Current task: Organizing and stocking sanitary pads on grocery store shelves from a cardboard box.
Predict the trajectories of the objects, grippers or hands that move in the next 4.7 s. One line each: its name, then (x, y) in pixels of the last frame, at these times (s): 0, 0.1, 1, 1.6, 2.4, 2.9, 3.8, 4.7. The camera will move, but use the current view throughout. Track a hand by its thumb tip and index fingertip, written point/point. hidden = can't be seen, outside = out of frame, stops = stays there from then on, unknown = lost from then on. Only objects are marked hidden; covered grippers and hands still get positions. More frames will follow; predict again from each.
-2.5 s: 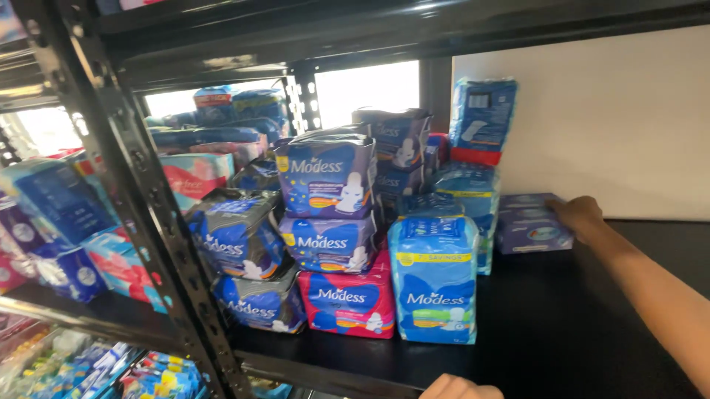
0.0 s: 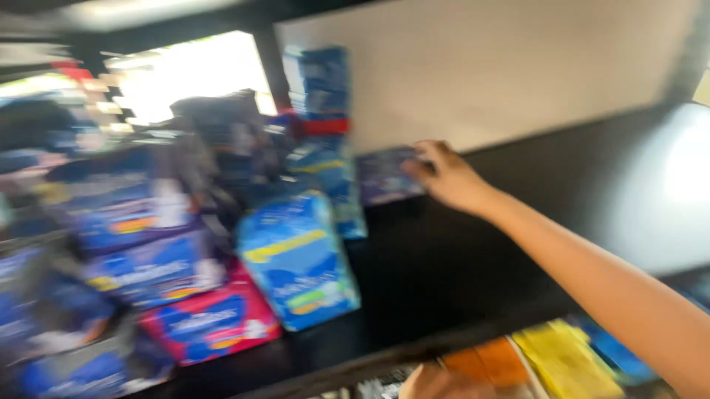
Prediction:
purple sanitary pad packs: (388, 175) (404, 157) stops
purple sanitary pad pack: hidden hidden outside outside outside outside (437, 160) (412, 144)
purple sanitary pad pack: hidden hidden outside outside outside (532, 377) (468, 191) (427, 164)
right hand: (415, 172)/(416, 156) (438, 247)/(431, 221) outside outside unknown

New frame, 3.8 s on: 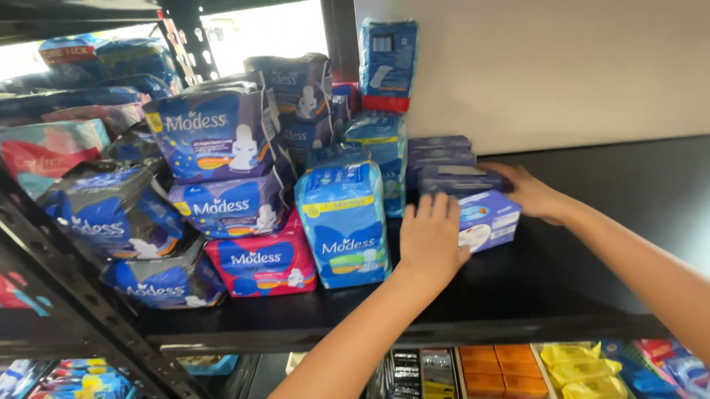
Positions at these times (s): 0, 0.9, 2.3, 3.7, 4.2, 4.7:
purple sanitary pad pack: (460, 181) (424, 142) stops
purple sanitary pad pack: (483, 222) (445, 187) hidden hidden hidden hidden
left hand: (461, 248)/(450, 201) (469, 234)/(460, 192) outside outside outside outside
right hand: (485, 201)/(478, 167) (514, 168)/(501, 168) outside outside outside outside

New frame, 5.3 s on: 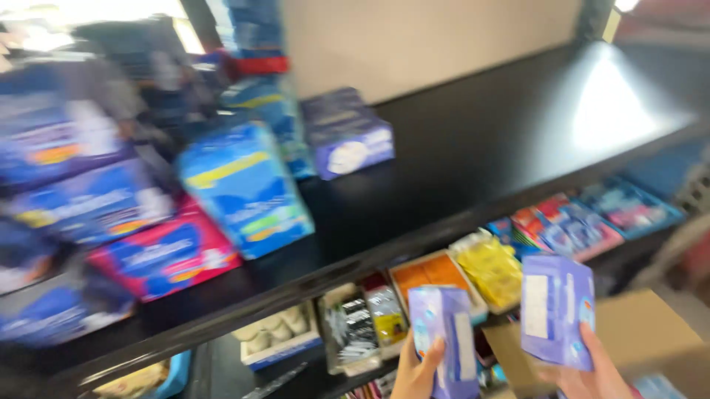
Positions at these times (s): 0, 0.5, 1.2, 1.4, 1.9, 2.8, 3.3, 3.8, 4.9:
purple sanitary pad pack: (557, 310) (440, 148) (374, 141) stops
purple sanitary pad pack: (444, 338) (400, 314) (392, 172) stops
purple sanitary pad pack: outside outside outside outside outside outside outside outside (581, 390)
purple sanitary pad pack: outside outside outside outside outside outside outside outside (483, 389)
left hand: (444, 349)/(431, 319) (408, 363)/(352, 282) (402, 195)/(382, 138) (402, 198)/(378, 141) (383, 250)/(373, 219) outside outside outside (468, 386)/(479, 369)
right hand: (587, 332)/(560, 317) (467, 181)/(470, 125) (407, 119)/(386, 139) (405, 116)/(382, 138) (472, 138)/(449, 134) outside outside outside (630, 395)/(598, 382)

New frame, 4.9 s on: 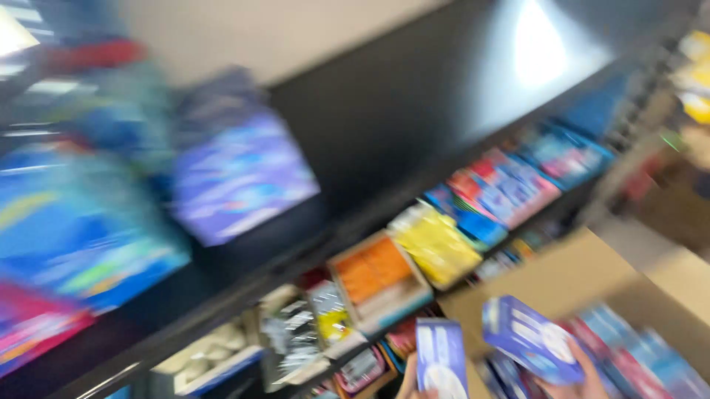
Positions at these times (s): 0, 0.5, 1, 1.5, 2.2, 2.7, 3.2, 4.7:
purple sanitary pad pack: (532, 338) (441, 193) (313, 192) (351, 188) stops
purple sanitary pad pack: (442, 360) (367, 358) (254, 355) (319, 274) (317, 46) (274, 71) stops
right hand: (572, 339)/(545, 330) (472, 222)/(482, 171) (341, 202)/(322, 164) (445, 276)/(432, 246) (332, 74)/(302, 7) (284, 54)/(269, 34) (285, 53)/(296, 8) (330, 86)/(317, 119)

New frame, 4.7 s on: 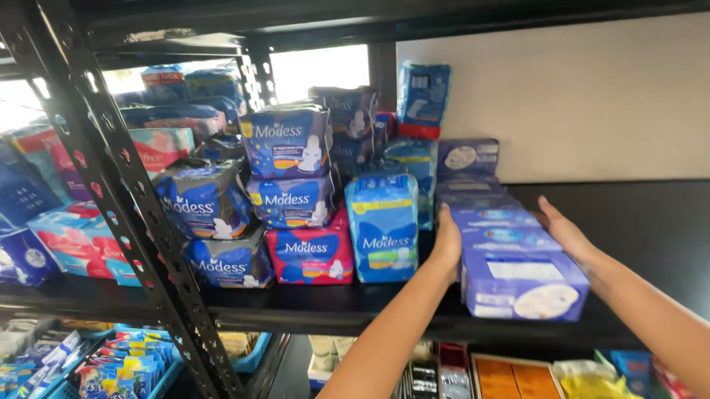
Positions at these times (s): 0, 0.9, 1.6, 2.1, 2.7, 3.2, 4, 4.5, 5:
left hand: (445, 203)/(488, 207) (433, 232)/(448, 235) (472, 252)/(481, 241) outside outside outside outside unknown
right hand: (539, 198)/(508, 218) (569, 206)/(543, 222) (659, 240)/(604, 244) outside outside outside outside outside outside

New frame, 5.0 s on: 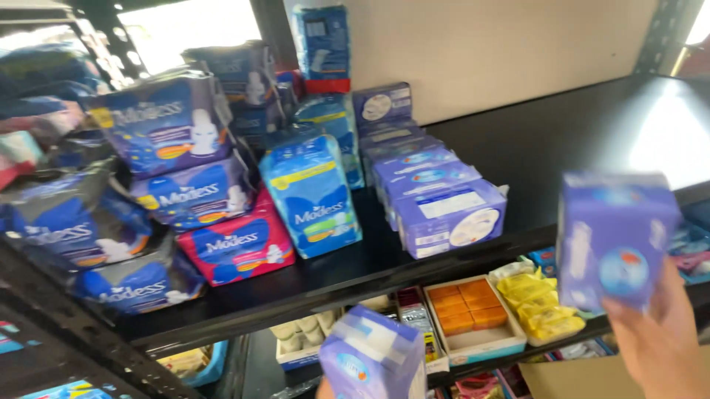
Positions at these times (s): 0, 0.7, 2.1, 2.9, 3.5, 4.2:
purple sanitary pad pack: (374, 357) (482, 84) (414, 110) (444, 143) hidden hidden
left hand: outside/(339, 381) (458, 124)/(468, 45) (428, 122)/(421, 88) outside/(622, 383) outside outside
right hand: (604, 306)/(639, 255) (438, 99)/(433, 75) (477, 75)/(461, 92) outside outside outside

